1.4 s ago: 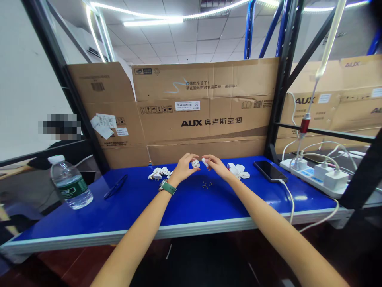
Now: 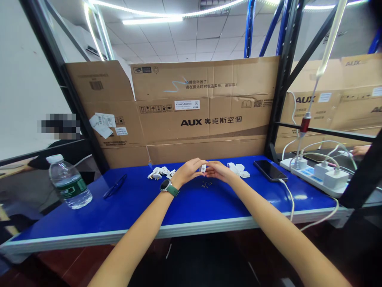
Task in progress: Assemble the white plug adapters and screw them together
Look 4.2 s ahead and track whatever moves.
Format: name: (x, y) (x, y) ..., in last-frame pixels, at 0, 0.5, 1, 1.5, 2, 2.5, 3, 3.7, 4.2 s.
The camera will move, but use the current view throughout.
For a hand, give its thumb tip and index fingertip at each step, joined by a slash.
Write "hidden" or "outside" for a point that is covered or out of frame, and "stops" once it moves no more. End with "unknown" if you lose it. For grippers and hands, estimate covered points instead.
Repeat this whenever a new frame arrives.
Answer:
white plug base with prongs: (203, 168) (201, 166) (202, 167) (193, 171) (195, 173) (196, 174) (196, 174) (201, 176) (201, 178)
white plug cover: (205, 168) (204, 166) (202, 170) (194, 175) (197, 176) (197, 177) (197, 177) (202, 179) hidden
small dark screw: hidden hidden hidden hidden hidden hidden (203, 183) (201, 172) (200, 175)
left hand: (206, 176)/(209, 164) (205, 171)/(203, 160) (205, 172)/(205, 164) (196, 175)/(194, 172) (199, 177)/(196, 174) (199, 177)/(196, 173) (197, 179)/(197, 174) (202, 181)/(201, 175) (204, 182)/(202, 176)
right hand: (205, 164)/(202, 166) (205, 159)/(199, 167) (204, 166)/(204, 171) (219, 165)/(216, 164) (226, 169)/(228, 166) (221, 159)/(215, 155) (204, 183)/(202, 182) (202, 171)/(201, 172) (202, 174)/(201, 175)

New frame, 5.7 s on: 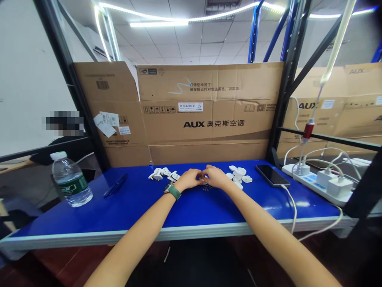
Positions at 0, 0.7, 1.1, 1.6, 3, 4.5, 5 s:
right hand: (204, 179)/(203, 178) (211, 157)/(210, 157) (207, 160)/(206, 161) stops

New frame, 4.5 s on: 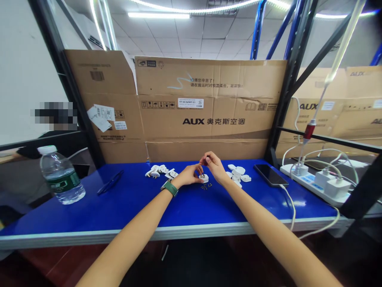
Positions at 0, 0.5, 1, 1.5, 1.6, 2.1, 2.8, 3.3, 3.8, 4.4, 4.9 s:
right hand: (206, 158)/(205, 159) (207, 157)/(205, 158) (206, 158)/(205, 159) (205, 158)/(204, 160) (205, 159)/(204, 160) (205, 157)/(202, 154) (205, 159)/(204, 154) (204, 161)/(202, 154) (206, 159)/(204, 150) (204, 161)/(202, 156) (207, 159)/(202, 153)

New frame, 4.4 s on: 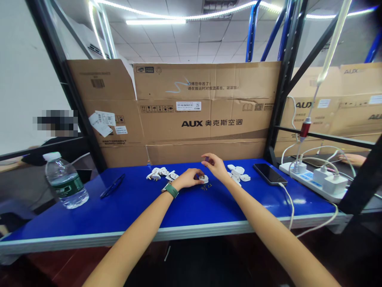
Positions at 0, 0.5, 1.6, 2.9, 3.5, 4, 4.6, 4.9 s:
white plug base with prongs: (204, 179) (205, 178) (204, 179) (204, 178) (204, 178) (204, 178) (197, 173) (198, 174)
white plug cover: (205, 182) (205, 182) (204, 182) (205, 181) (205, 181) (204, 181) (197, 176) (198, 177)
small thin screwdriver: (205, 166) (205, 165) (205, 166) (205, 166) (205, 166) (210, 159) (237, 172) (248, 177)
left hand: (204, 183)/(205, 177) (204, 183)/(205, 177) (203, 183)/(205, 177) (204, 183)/(205, 177) (203, 183)/(205, 177) (204, 183)/(204, 177) (197, 178)/(196, 171) (184, 168)/(180, 166)
right hand: (203, 162)/(202, 158) (206, 160)/(201, 155) (205, 162)/(203, 160) (205, 162)/(203, 160) (204, 162)/(203, 160) (213, 154)/(210, 150) (221, 169)/(220, 168) (228, 168)/(229, 165)

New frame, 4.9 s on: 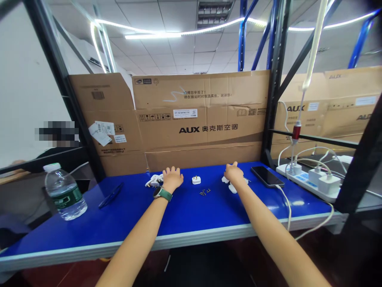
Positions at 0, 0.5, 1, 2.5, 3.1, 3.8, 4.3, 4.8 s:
small thin screwdriver: (247, 180) (250, 179) hidden hidden hidden hidden (220, 187) (219, 186)
white plug base with prongs: hidden hidden hidden hidden (188, 180) (198, 173) stops
white plug cover: hidden hidden (221, 170) (209, 170) (207, 167) (205, 174) (201, 175) (208, 179)
left hand: (183, 174)/(180, 172) (177, 179)/(174, 178) (176, 179)/(176, 179) (193, 180)/(189, 183) (191, 186)/(189, 179) (204, 179)/(202, 171) stops
right hand: (227, 172)/(228, 169) (229, 175)/(229, 171) (222, 167)/(220, 165) (210, 166)/(206, 165) (208, 161)/(206, 161) (205, 167)/(205, 170) (203, 171)/(203, 169) (203, 170)/(201, 169)

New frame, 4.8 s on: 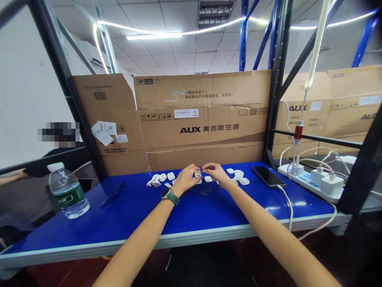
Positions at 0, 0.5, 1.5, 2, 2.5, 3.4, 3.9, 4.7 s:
white plug cover: (208, 179) (208, 179) (203, 171) stops
right hand: (204, 170)/(202, 169) (212, 185)/(206, 179) (203, 176)/(202, 164) (199, 175)/(200, 169) (199, 175)/(200, 170) (203, 176)/(197, 171) (201, 178)/(197, 171) (202, 173)/(199, 173)

